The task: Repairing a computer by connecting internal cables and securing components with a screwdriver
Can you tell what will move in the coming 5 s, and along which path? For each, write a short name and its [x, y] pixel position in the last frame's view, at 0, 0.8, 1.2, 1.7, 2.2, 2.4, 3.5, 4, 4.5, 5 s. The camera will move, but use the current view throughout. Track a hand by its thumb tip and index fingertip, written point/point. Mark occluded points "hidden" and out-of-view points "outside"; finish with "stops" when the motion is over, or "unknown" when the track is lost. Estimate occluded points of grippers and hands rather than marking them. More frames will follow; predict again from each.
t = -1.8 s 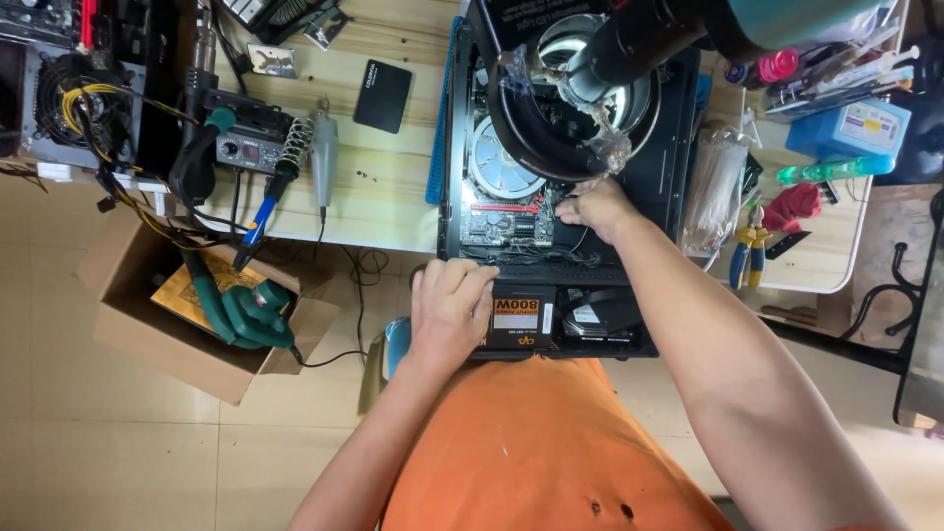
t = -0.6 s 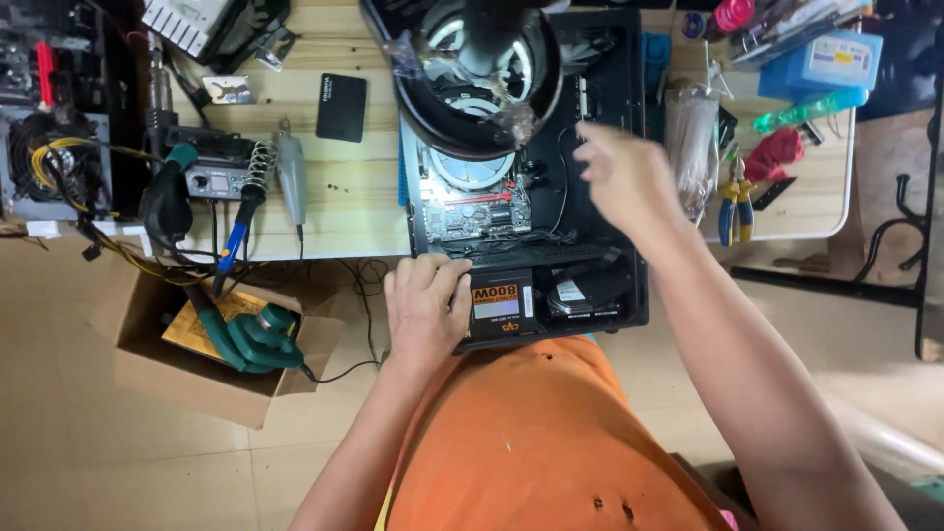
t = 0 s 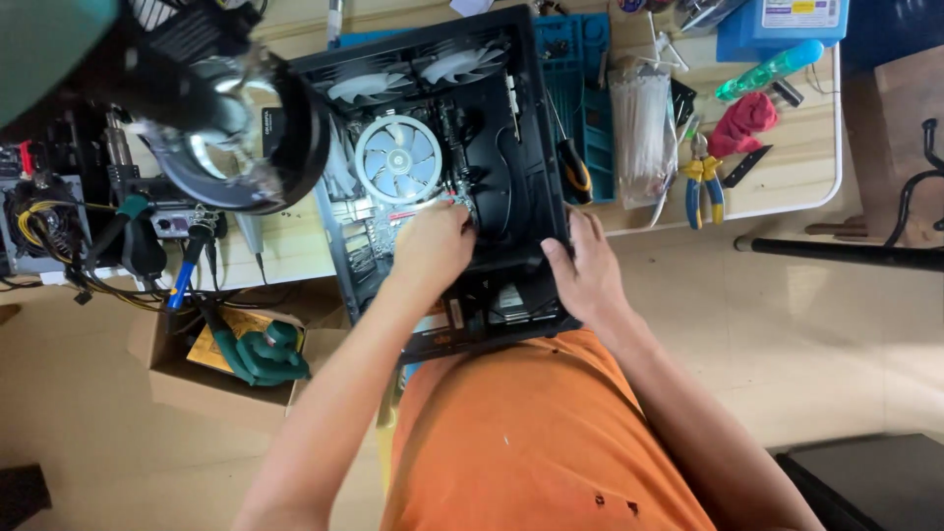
thin black cable bundle: [490, 245] [490, 245] [490, 245] [490, 245] [490, 245] [490, 245] [490, 245] [467, 254] [453, 251] [452, 246]
left hand: [468, 231]/[463, 229] [476, 227]/[474, 222] [451, 188]/[457, 191] [450, 193]/[456, 193] [432, 123]/[432, 120] [403, 172]/[399, 164] [423, 236]/[428, 236] [422, 249]/[424, 254] [421, 251]/[419, 247] [418, 251]/[422, 242]
right hand: [546, 241]/[562, 207] [560, 250]/[567, 202] [558, 250]/[566, 202] [559, 248]/[566, 201] [561, 251]/[567, 203] [559, 254]/[566, 205] [557, 250]/[565, 208] [558, 252]/[564, 208] [484, 231]/[468, 219] [469, 230]/[474, 242]

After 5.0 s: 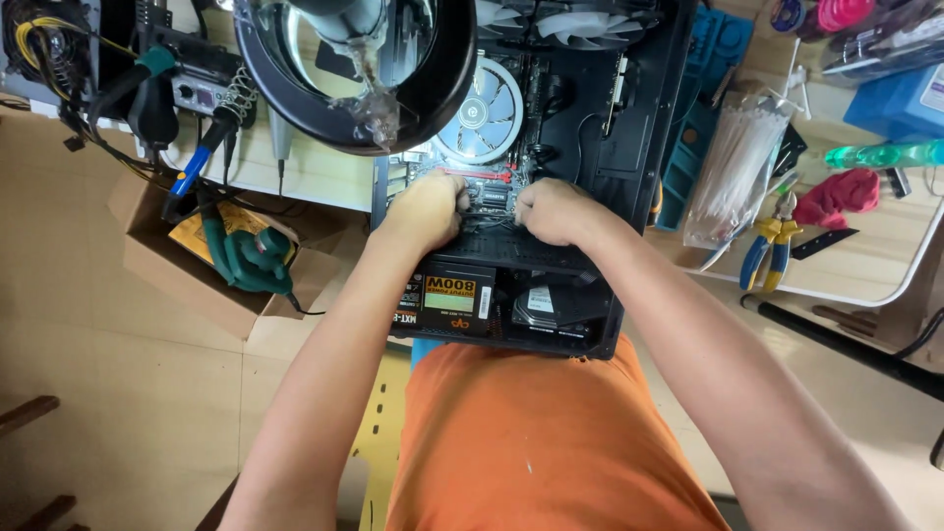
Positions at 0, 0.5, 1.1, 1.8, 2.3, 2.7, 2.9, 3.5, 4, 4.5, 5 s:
thin black cable bundle: [494, 221] [498, 219] [508, 218] [511, 224] [499, 237] [501, 236] [526, 244] [526, 236] [529, 218] [526, 227] [529, 217]
left hand: [457, 215]/[464, 206] [473, 232]/[472, 235] [490, 230]/[477, 192] [482, 228]/[489, 223] [464, 220]/[477, 229] [458, 209]/[478, 216] [437, 190]/[465, 205] [399, 247]/[425, 240] [519, 203]/[519, 197] [511, 211]/[514, 214] [521, 209]/[519, 204]
right hand: [522, 213]/[522, 227] [520, 198]/[511, 209] [520, 203]/[503, 211] [499, 215]/[482, 216] [501, 223]/[497, 243] [508, 226]/[515, 238] [525, 233]/[529, 241] [509, 222]/[517, 227] [544, 215]/[535, 207] [548, 195]/[550, 163] [542, 195]/[526, 188]

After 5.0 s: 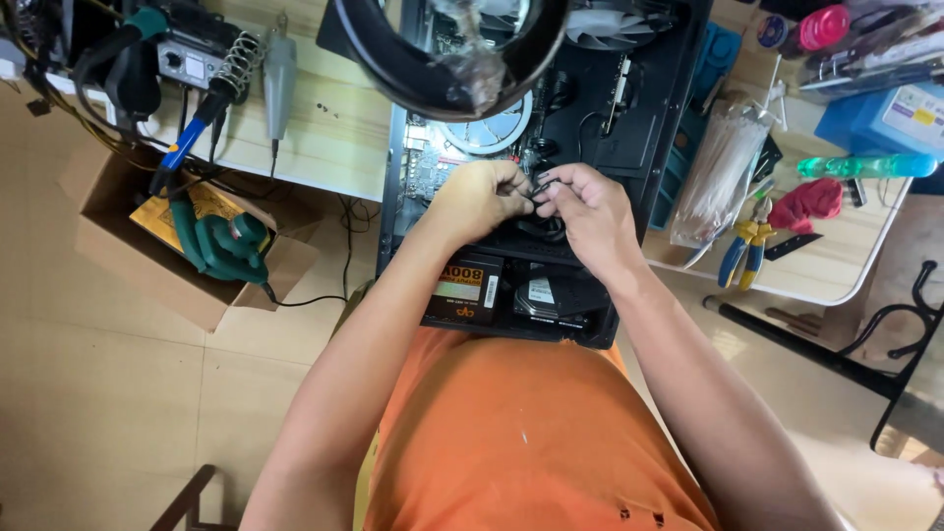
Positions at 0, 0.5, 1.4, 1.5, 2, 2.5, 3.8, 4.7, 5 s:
left hand: [528, 203]/[526, 198] [527, 187]/[524, 193] [525, 191]/[525, 197] [524, 191]/[524, 197] [525, 189]/[529, 188] [528, 181]/[533, 178] [526, 185]/[535, 181] [514, 179]/[524, 183] [506, 174]/[510, 179]
right hand: [554, 188]/[537, 181] [556, 183]/[537, 180] [539, 188]/[531, 191] [540, 188]/[530, 191] [542, 186]/[532, 192] [542, 187]/[532, 191] [543, 189]/[533, 191] [550, 186]/[532, 186] [572, 186]/[554, 173]

